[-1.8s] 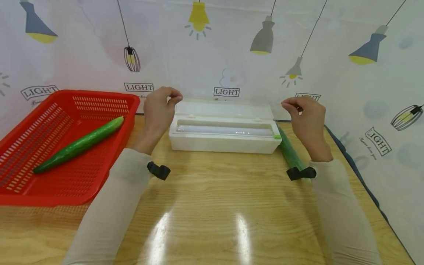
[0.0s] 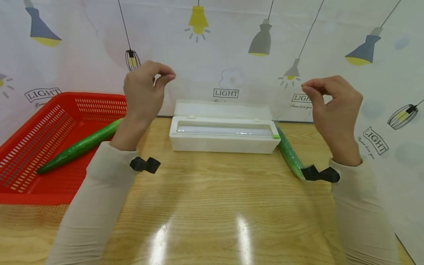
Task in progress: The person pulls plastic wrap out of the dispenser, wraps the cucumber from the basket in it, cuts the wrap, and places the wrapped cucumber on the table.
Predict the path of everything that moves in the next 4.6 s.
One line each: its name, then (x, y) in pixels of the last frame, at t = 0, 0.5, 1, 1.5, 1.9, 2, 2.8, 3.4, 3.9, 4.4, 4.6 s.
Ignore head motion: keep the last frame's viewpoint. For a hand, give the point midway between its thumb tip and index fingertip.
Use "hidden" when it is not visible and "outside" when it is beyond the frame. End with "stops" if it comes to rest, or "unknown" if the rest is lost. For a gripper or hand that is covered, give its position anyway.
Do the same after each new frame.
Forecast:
clear plastic wrap sheet: (233, 107) (233, 107) (233, 114) (233, 130) (230, 153) (229, 157) (226, 174) (224, 175) stops
left hand: (177, 75) (173, 75) (170, 88) (165, 125) (163, 176) (166, 185) (180, 210) (177, 215) (179, 220) stops
right hand: (302, 86) (308, 89) (317, 102) (320, 133) (308, 179) (306, 187) (279, 216) (271, 217) (270, 211) (271, 214) (272, 216)

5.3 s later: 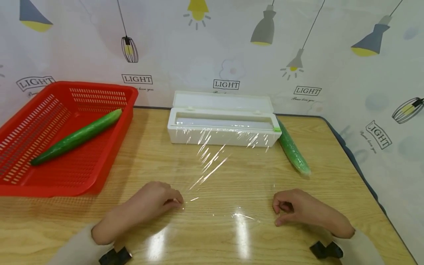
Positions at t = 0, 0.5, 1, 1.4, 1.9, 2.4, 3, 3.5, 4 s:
left hand: (183, 203) (174, 211) (171, 211) (165, 204) (147, 153) (112, 106) (96, 94) (103, 109) (107, 120)

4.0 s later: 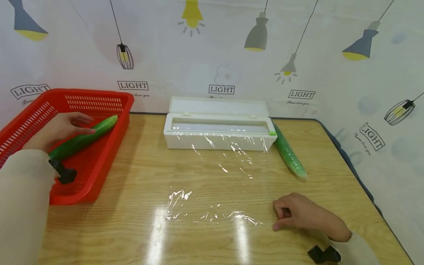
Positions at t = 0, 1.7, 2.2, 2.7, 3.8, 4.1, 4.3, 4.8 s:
long green cucumber: (77, 144) (76, 145) (73, 132) (79, 121) (128, 105) (142, 106) (157, 110) (183, 123)
left hand: (103, 125) (95, 135) (91, 125) (97, 113) (140, 102) (154, 105) (165, 110) (192, 123)

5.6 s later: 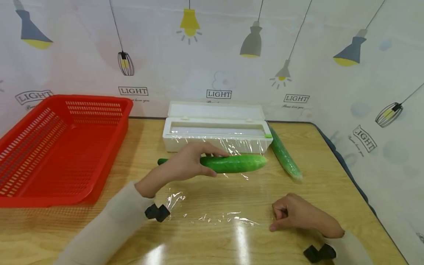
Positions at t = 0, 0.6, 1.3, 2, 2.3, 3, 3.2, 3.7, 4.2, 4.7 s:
clear plastic wrap sheet: (218, 180) (218, 180) (218, 180) (218, 180) (218, 180) (218, 180) (218, 174) stops
long green cucumber: (215, 164) (223, 191) (223, 200) (222, 198) stops
left hand: (224, 165) (233, 191) (232, 198) (207, 193) (185, 197) (174, 215) (173, 215) (173, 210) (174, 200) (175, 194)

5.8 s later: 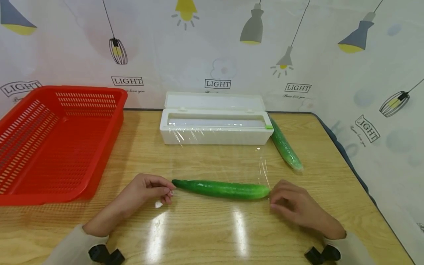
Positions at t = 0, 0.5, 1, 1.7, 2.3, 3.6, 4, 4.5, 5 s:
left hand: (175, 187) (176, 187) (177, 183) (178, 179) (180, 176) (177, 170) (177, 169) (176, 171) (176, 184)
right hand: (268, 203) (269, 195) (270, 192) (266, 188) (264, 183) (261, 182) (257, 187) stops

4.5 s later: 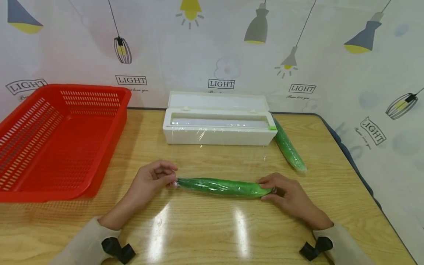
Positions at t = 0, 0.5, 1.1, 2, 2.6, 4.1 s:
left hand: (179, 171) (178, 184) (179, 189) (179, 191) (174, 185) (175, 169)

